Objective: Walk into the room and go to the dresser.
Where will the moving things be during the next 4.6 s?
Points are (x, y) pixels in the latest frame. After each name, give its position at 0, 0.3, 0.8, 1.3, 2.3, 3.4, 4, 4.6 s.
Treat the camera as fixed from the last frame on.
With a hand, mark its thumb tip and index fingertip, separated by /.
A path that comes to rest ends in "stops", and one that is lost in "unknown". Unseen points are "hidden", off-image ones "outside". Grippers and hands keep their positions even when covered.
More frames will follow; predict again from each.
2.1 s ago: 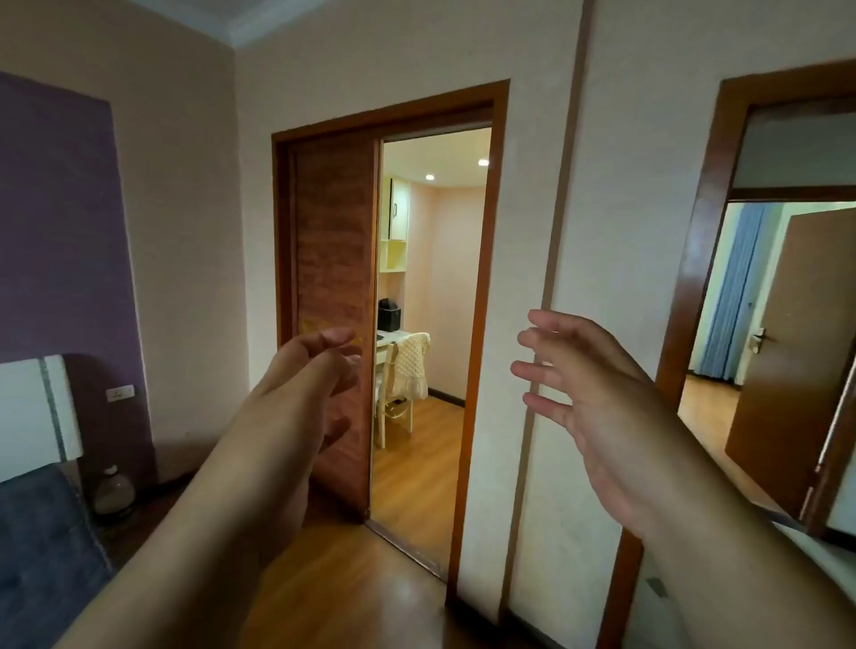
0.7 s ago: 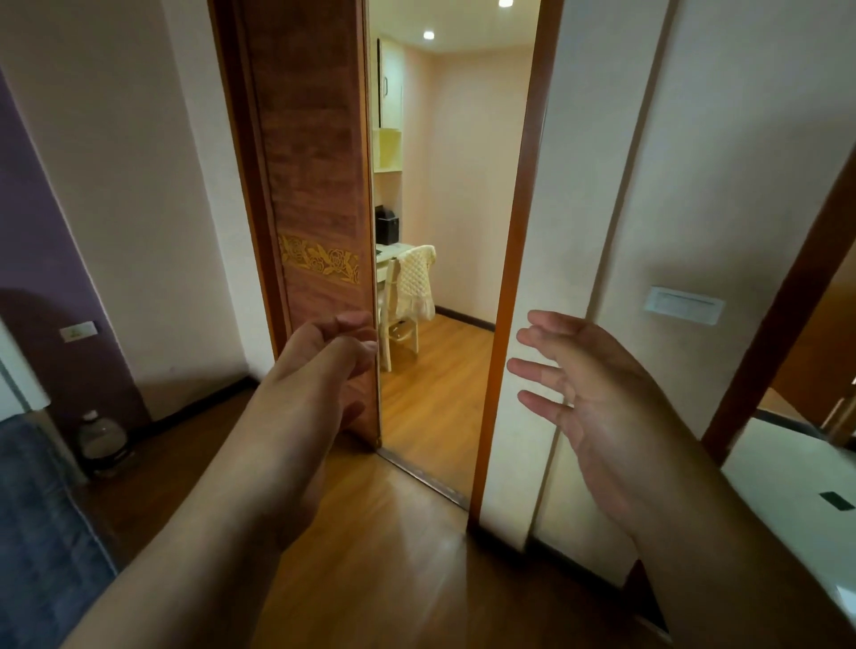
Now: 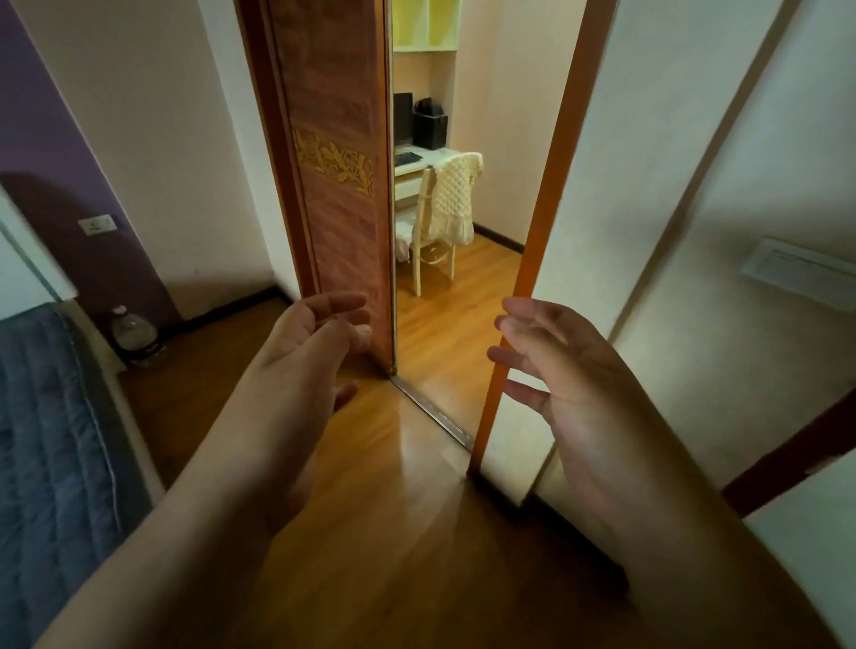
left hand: (361, 323)/(367, 293) (361, 296)/(366, 269) (328, 260)/(338, 249) (330, 250)/(340, 243) (419, 180)/(425, 171) (437, 149)/(444, 144) (515, 140)/(523, 137) (557, 147)/(565, 144)
right hand: (506, 317)/(504, 297) (487, 290)/(484, 273) (415, 271)/(415, 265) (391, 258)/(390, 252) (455, 188)/(455, 187) (473, 158)/(475, 158) (550, 150)/(552, 152) (586, 160)/(588, 161)

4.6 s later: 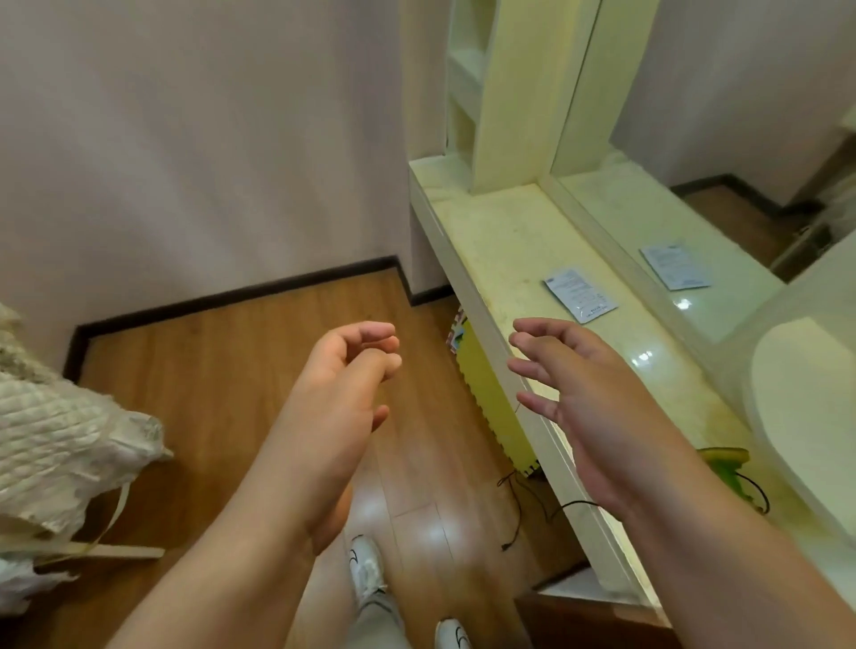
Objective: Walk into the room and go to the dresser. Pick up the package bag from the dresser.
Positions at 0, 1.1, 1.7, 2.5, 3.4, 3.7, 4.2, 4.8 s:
flat white and black sachet: (579, 296) (579, 296) (579, 296) (579, 296) (577, 294) (577, 296) (579, 243) (563, 171)
left hand: (384, 355)/(397, 323) (398, 214)/(407, 203) (541, 158)/(552, 146) (542, 203)/(551, 197) (559, 214)/(568, 211) (561, 214)/(569, 212) (581, 191)/(591, 183) (561, 142)/(562, 142)
right hand: (521, 335)/(513, 324) (484, 221)/(482, 219) (595, 186)/(594, 188) (570, 279)/(573, 298) (559, 308)/(555, 305) (556, 316)/(568, 311) (605, 244)/(594, 238) (590, 137)/(619, 127)

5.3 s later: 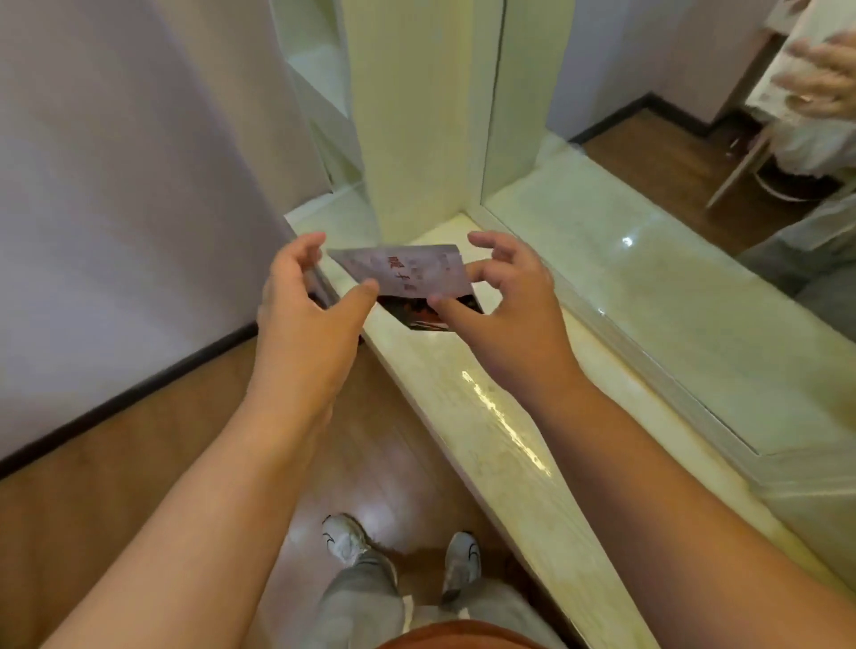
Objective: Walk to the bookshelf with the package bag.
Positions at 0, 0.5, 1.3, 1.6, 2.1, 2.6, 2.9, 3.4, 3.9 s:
flat white and black sachet: (412, 282) (175, 336) outside outside outside outside outside hidden hidden
left hand: (368, 273)/(325, 230) (174, 338)/(170, 334) outside outside outside outside outside unknown
right hand: (431, 294)/(437, 280) (216, 344)/(208, 325) outside outside outside outside outside unknown

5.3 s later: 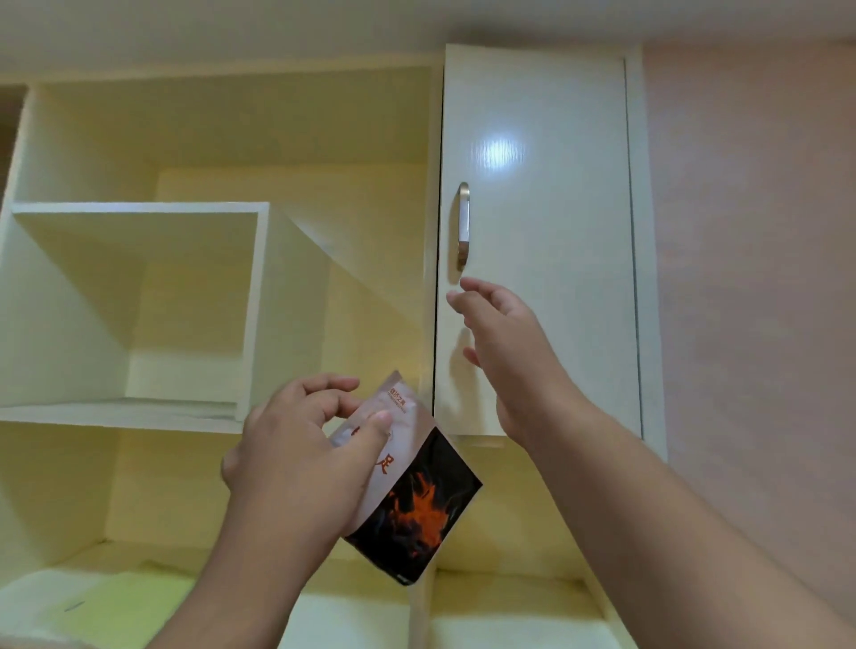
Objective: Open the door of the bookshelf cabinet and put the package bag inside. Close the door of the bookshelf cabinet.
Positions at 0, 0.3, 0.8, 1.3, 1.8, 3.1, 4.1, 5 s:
flat white and black sachet: (400, 479) (399, 434) (400, 418) (376, 419) (449, 446) (512, 435) (483, 422) (560, 436)
cream cabinet door with metal handle: (538, 244) (538, 244) (542, 238) (549, 234) (622, 214) (724, 243) stops
left hand: (384, 407)/(381, 425) (382, 369)/(378, 383) (383, 343)/(373, 363) (351, 344)/(343, 360) (411, 337)/(409, 316) (519, 357)/(518, 344) (416, 437)/(402, 400) (488, 450)/(446, 374)
right hand: (455, 291)/(456, 276) (434, 258)/(435, 249) (428, 260)/(449, 215) (457, 279)/(483, 177) (571, 241)/(624, 130) (521, 459)/(514, 415) (542, 428)/(505, 417) (665, 414)/(629, 359)

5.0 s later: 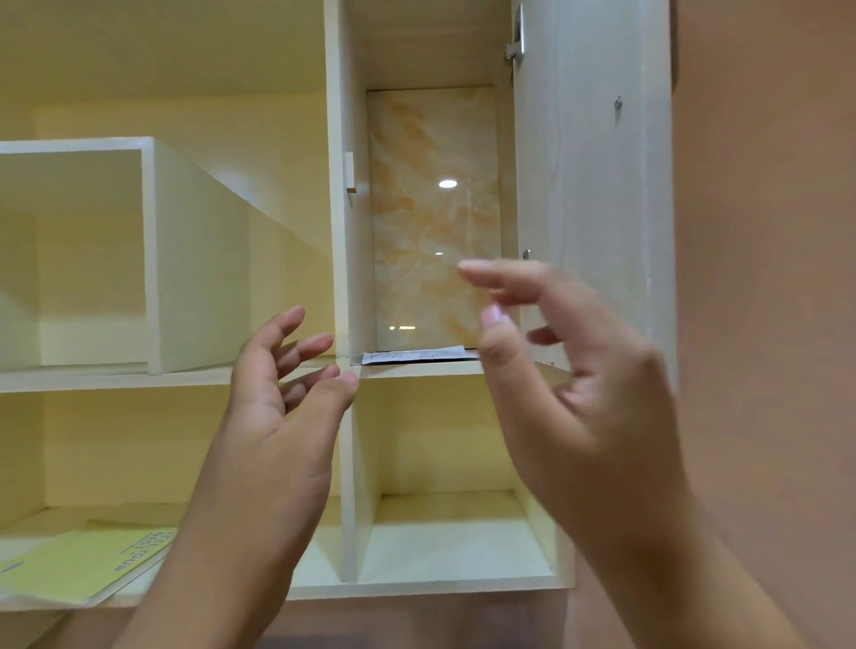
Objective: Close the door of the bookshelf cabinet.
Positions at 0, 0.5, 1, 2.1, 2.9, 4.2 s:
cream cabinet door with metal handle: (593, 161) (582, 131) (511, 126) (458, 161) (448, 163) (450, 170)
left hand: (348, 366)/(307, 298) (419, 342)/(382, 256) (378, 319)/(353, 252) (302, 349)/(281, 296) (264, 357)/(233, 310) (236, 340)/(221, 282)
right hand: (491, 313)/(465, 265) (613, 201)/(633, 150) (443, 228)/(508, 126) (394, 166)/(396, 141) (362, 188)/(362, 183) (391, 255)/(371, 200)

